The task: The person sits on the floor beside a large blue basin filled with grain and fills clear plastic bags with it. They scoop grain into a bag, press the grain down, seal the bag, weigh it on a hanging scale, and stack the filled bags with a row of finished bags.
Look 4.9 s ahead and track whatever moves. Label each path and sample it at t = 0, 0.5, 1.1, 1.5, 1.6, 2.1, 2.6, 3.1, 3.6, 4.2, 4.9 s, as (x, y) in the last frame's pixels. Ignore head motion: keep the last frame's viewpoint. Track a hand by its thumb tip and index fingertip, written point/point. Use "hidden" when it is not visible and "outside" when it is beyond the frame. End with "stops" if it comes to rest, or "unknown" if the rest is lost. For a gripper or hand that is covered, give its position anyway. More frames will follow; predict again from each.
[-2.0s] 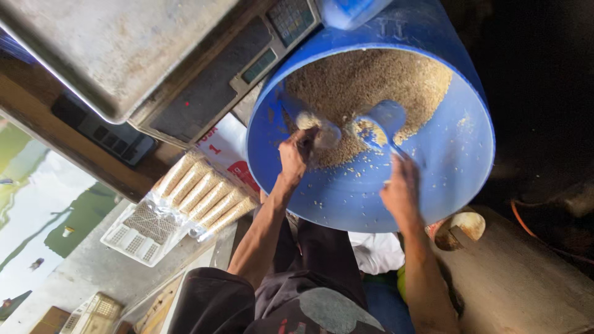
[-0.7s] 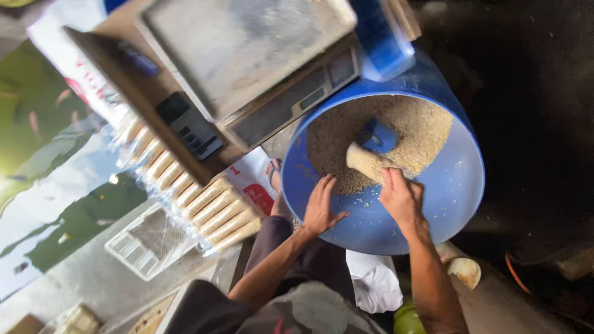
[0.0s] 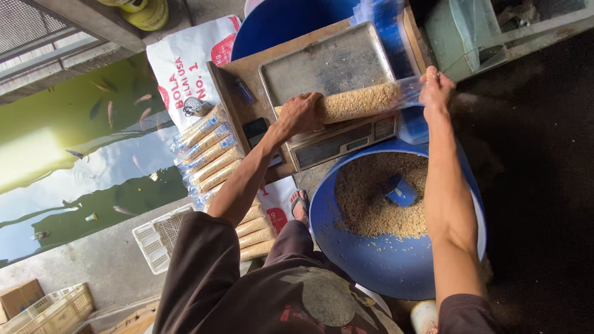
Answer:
long clear grain bag with blue print: (351, 104) (347, 101) (395, 127) (353, 231) (345, 239) (372, 213) (388, 207) (380, 208) (368, 240) (244, 264) (245, 254)
left hand: (326, 128)/(324, 94) (328, 117)/(329, 60) (350, 150)/(359, 104) (353, 226)/(354, 199) (348, 226)/(347, 204) (366, 207)/(365, 183) (369, 199)/(374, 181) (367, 209)/(367, 189) (372, 251)/(361, 228) (219, 277)/(219, 269) (228, 250)/(217, 251)
right hand: (431, 54)/(423, 75) (461, 61)/(447, 74) (507, 150)/(507, 149) (352, 227)/(353, 226) (346, 245)/(347, 243) (397, 218)/(398, 214) (414, 228)/(413, 211) (396, 216)/(400, 205) (394, 217)/(382, 213) (261, 237)/(258, 240) (252, 241)/(258, 242)

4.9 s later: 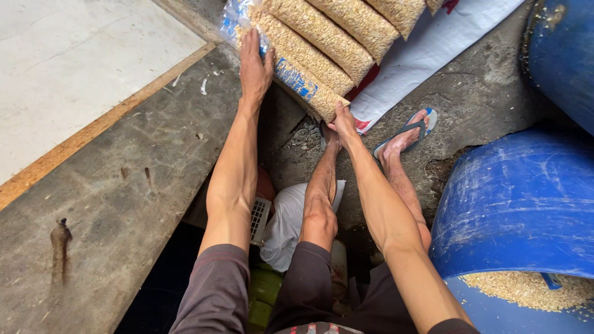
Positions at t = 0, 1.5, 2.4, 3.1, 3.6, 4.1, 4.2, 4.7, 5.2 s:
left hand: (275, 36)/(253, 8) (584, 305)/outside outside outside outside outside outside outside outside
right hand: (334, 80)/(328, 83) outside outside outside outside outside outside outside outside

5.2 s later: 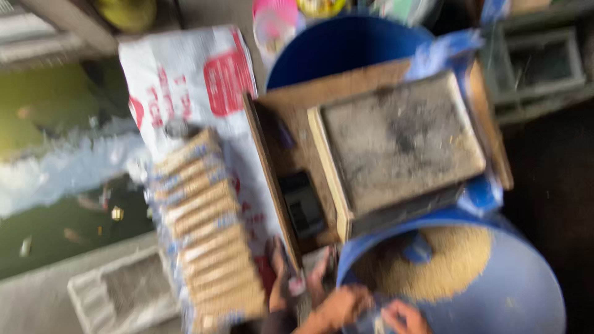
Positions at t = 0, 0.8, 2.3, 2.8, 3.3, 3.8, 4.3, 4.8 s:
blue plastic scoop: (415, 248) (415, 248) (415, 248) (415, 248) (415, 248) (416, 258) (371, 242) (441, 301)
long clear grain bag with blue print: (369, 318) (373, 321) (399, 283) (427, 277) (401, 259) (363, 258) (388, 254) (396, 255)
clear plastic funnel: hidden hidden (394, 273) outside (400, 310) (372, 295) (382, 304) (403, 271)
left hand: (377, 306)/(370, 305) (369, 297)/(362, 299) (394, 272)/(399, 265) (418, 279)/(424, 270) (389, 279)/(398, 271) (358, 270)/(359, 265) (372, 268)/(371, 261) (392, 256)/(389, 253)
right hand: (379, 307)/(382, 307) (387, 314)/(391, 309) (390, 272)/(390, 270) outside/(470, 328) (414, 310)/(412, 291) (399, 234)/(410, 224) (367, 252)/(364, 241) (417, 306)/(414, 293)

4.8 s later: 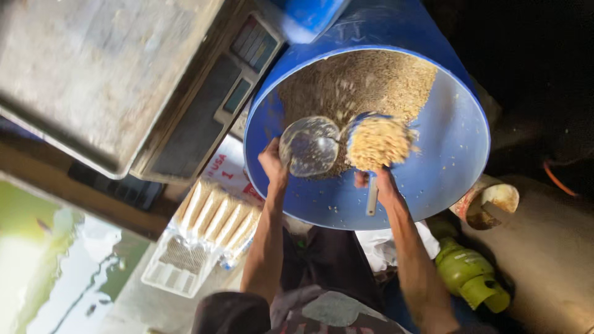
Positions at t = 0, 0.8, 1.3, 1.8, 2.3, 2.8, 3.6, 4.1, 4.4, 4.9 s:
blue plastic scoop: (379, 142) (414, 130) (431, 134) (402, 118) (396, 134) (425, 133) (366, 103) (379, 83) (344, 93) (344, 93)
long clear grain bag with blue print: (295, 135) (316, 133) (321, 131) (312, 125) (313, 134) (313, 128) (247, 87) (262, 120) (300, 125) (375, 151)
clear plastic funnel: (311, 146) (360, 156) (365, 158) (353, 145) (346, 156) (357, 153) (321, 129) (357, 117) stops
left hand: (290, 139)/(288, 137) (334, 142)/(333, 136) (335, 153)/(337, 150) (333, 143)/(329, 145) (323, 146)/(323, 137) (332, 140)/(331, 134) (265, 107)/(268, 96) (269, 110)/(271, 101) (319, 130)/(314, 119) (325, 167)/(297, 124)
right hand: (359, 160)/(358, 146) (388, 157)/(395, 141) (395, 166)/(402, 155) (378, 156)/(385, 143) (374, 155)/(384, 146) (384, 157)/(391, 145) (344, 128)/(363, 113) (356, 141)/(368, 114) (324, 146)/(321, 141) (391, 147)/(396, 145)

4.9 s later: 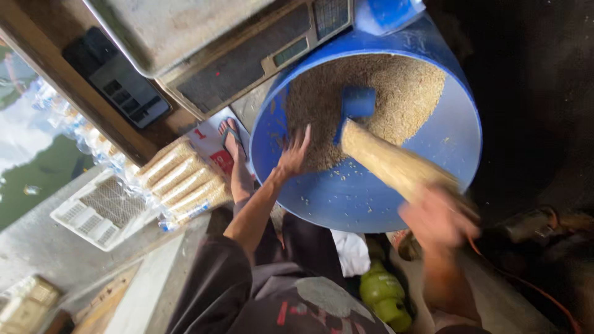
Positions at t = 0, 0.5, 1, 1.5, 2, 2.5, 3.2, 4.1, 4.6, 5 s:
long clear grain bag with blue print: (394, 165) (425, 172) outside outside outside (176, 181) (328, 153) (341, 143) (340, 154) (332, 146)
left hand: (324, 165)/(317, 115) (367, 173)/(352, 115) (209, 27)/outside (186, 12)/outside (253, 22)/outside (223, 198)/(206, 149) (321, 135)/(316, 107) (322, 135)/(323, 105) (327, 152)/(324, 115) (348, 156)/(333, 125)
right hand: (409, 166)/(413, 166) (531, 185)/(528, 181) outside outside outside (329, 151)/(333, 154) (405, 141)/(395, 141) (394, 128)/(395, 128) (349, 152)/(348, 151) (356, 163)/(353, 159)

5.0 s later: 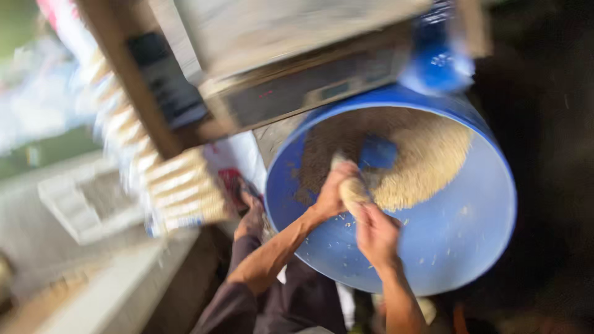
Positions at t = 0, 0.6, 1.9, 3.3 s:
long clear grain bag with blue print: (353, 190) (243, 255) (177, 200) (246, 215)
left hand: (361, 203)/(355, 170) (273, 263)/(249, 229) unknown
right hand: (369, 213)/(367, 209) (283, 180)/(265, 197) (198, 183)/(214, 177) (455, 51)/(451, 53)

